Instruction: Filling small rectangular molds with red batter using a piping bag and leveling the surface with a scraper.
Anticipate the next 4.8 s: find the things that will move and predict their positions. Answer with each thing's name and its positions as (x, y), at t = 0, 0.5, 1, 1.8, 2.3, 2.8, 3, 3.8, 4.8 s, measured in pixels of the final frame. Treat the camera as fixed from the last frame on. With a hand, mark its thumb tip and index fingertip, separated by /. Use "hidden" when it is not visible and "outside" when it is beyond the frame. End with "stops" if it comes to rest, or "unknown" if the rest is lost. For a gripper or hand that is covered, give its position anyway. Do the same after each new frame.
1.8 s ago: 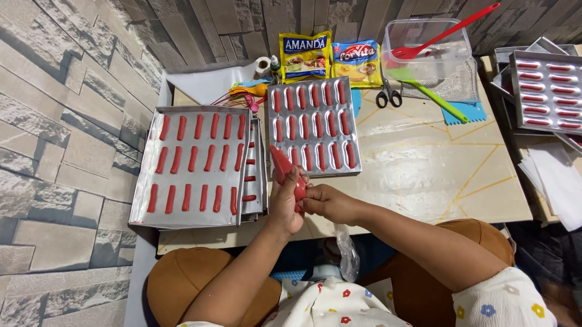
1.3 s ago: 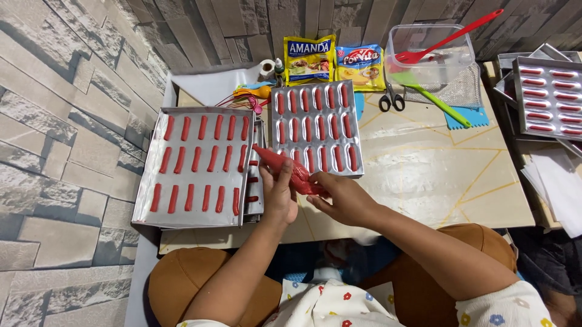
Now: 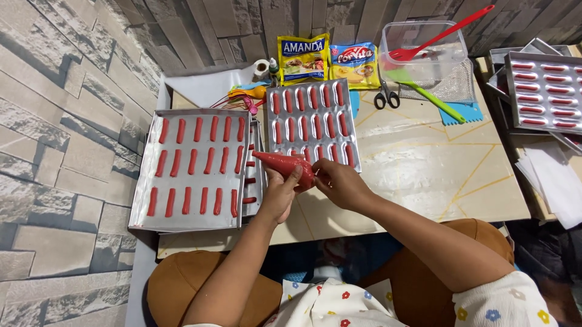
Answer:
clear piping bag with red batter: (294, 169) (292, 168) (286, 164) (286, 163) (289, 167) (294, 167) (291, 167) (254, 160) (208, 148)
left hand: (301, 166)/(278, 155) (300, 163)/(288, 155) (297, 163)/(272, 155) (307, 171)/(270, 145) (307, 175)/(264, 142) (311, 180)/(269, 143) (307, 177)/(262, 142) (270, 165)/(205, 136) (218, 147)/(154, 150)
right hand: (315, 181)/(313, 173) (311, 174)/(306, 169) (310, 181)/(310, 179) (308, 190)/(307, 186) (302, 185)/(301, 178) (327, 172)/(322, 167) (324, 172)/(321, 166) (369, 137)/(367, 126) (356, 122)/(349, 127)

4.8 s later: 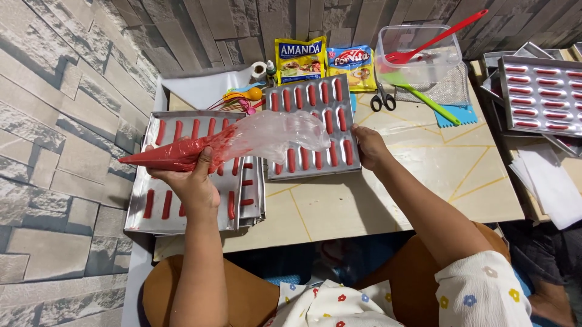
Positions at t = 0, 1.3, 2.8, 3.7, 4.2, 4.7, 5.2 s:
clear piping bag with red batter: (205, 150) (250, 153) (271, 157) (271, 158) (288, 165) (281, 160) (304, 178)
metal mold tray with oblong cavities of red batter: (311, 125) (449, 133) stops
left hand: (215, 149)/(150, 152) (251, 155)/(202, 148) (269, 154)/(225, 154) (264, 150)/(223, 145) (285, 158)/(248, 149) (277, 152)/(238, 143) (307, 174)/(268, 146)
right hand: (352, 124)/(346, 129) (499, 139)/(496, 140) (340, 157)/(343, 152) (354, 162)/(353, 120) (357, 148)/(356, 143) (360, 138)/(362, 141) (350, 156)/(343, 152)

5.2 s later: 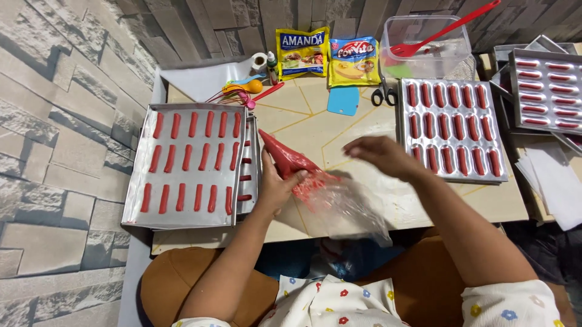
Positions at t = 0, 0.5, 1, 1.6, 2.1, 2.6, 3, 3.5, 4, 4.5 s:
clear piping bag with red batter: (304, 175) (317, 184) (323, 180) (309, 142) stops
blue rounded plastic scraper: (343, 100) (343, 100) (343, 100) (343, 100) (341, 96) (344, 112) (345, 111) (361, 124) (323, 164) (341, 147)
left hand: (306, 171)/(267, 142) (323, 184)/(287, 145) (324, 193)/(303, 156) (323, 204)/(320, 181) (327, 220)/(325, 191) (323, 223)/(324, 193) (323, 223)/(324, 193) (320, 198)/(322, 176) (312, 175)/(309, 171) (296, 164)/(304, 164)
right hand: (352, 153)/(345, 149) (329, 186)/(327, 179) (313, 164)/(318, 154) (308, 124)/(310, 117) (333, 116)/(338, 91) (337, 133)/(337, 112) (338, 135)/(362, 92) (371, 128)/(372, 119) (333, 166)/(330, 159) (349, 152)/(347, 143)

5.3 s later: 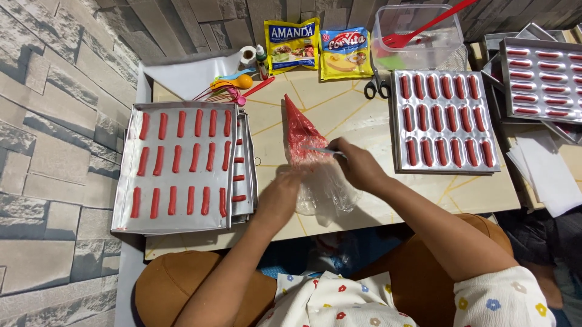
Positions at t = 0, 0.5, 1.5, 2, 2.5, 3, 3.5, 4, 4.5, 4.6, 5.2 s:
clear piping bag with red batter: (307, 148) (306, 151) (297, 141) (302, 154) (298, 149) (302, 153) stops
blue rounded plastic scraper: (323, 151) (299, 185) (298, 153) (332, 135) (319, 158) (307, 193) (303, 176) (302, 179) (306, 176) (305, 172) (311, 174)
left hand: (299, 191)/(302, 177) (335, 224)/(316, 210) (327, 232)/(321, 202) (329, 225)/(319, 189) (331, 243)/(326, 203) (333, 245)/(326, 204) (334, 249)/(326, 212) (335, 255)/(329, 216) (338, 263)/(328, 220) stops
right hand: (334, 158)/(326, 148) (311, 183)/(303, 180) (311, 152)/(301, 147) (335, 143)/(329, 119) (331, 162)/(324, 147) (323, 199)/(307, 191) (315, 185)/(304, 175) (312, 187)/(302, 178) (317, 186)/(306, 176) (318, 182)/(305, 171) (325, 185)/(312, 172)

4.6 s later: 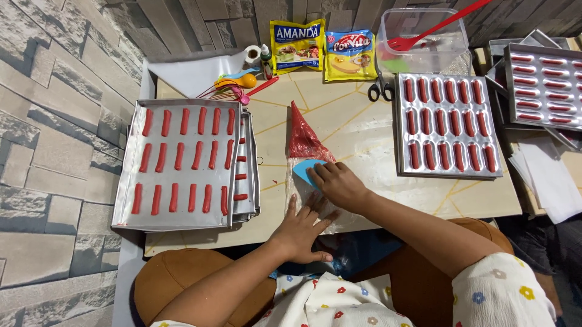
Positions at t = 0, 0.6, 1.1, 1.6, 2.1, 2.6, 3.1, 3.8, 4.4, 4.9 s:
blue rounded plastic scraper: (309, 171) (315, 172) (317, 171) (319, 173) (317, 173) (325, 188) (321, 183) (316, 172) (318, 160) (320, 174)
left hand: (340, 260)/(332, 219) (339, 262)/(333, 222) (334, 263)/(333, 223) (336, 265)/(330, 225) (332, 263)/(338, 219) (338, 254)/(325, 218) (339, 243)/(338, 228) (336, 238)/(354, 222) (336, 225)/(345, 218) (334, 229)/(344, 221)
right hand: (321, 181)/(309, 169) (329, 184)/(316, 171) (332, 180)/(318, 168) (336, 185)/(321, 171) (332, 180)/(318, 170) (342, 189)/(329, 186) (337, 197)/(322, 184) (327, 183)/(315, 171) (332, 164)/(321, 158) (335, 185)/(321, 174)

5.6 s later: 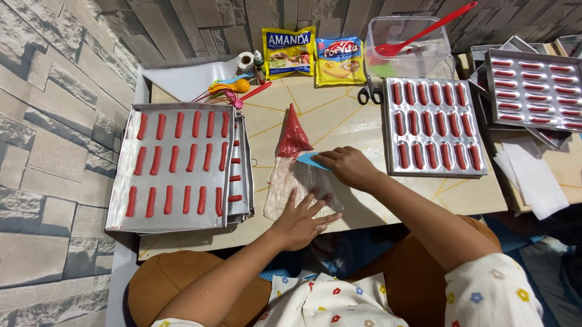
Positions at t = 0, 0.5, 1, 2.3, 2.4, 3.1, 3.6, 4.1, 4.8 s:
blue rounded plastic scraper: (312, 160) (317, 159) (312, 172) (314, 153) (316, 151) (298, 173) (296, 164) (287, 172) (286, 178)
left hand: (329, 226)/(341, 216) (326, 226)/(339, 217) (328, 226)/(337, 218) (318, 212)/(317, 188) (315, 218)/(311, 190) (331, 240)/(326, 210) (330, 240)/(327, 211) (336, 240)/(325, 217) (340, 241)/(318, 226)
right hand: (330, 163)/(314, 156) (334, 167)/(319, 158) (329, 181)/(315, 172) (331, 156)/(318, 150) (334, 155)/(322, 149) (310, 179)/(299, 172) (312, 168)/(298, 160) (303, 177)/(289, 169) (303, 183)/(289, 175)

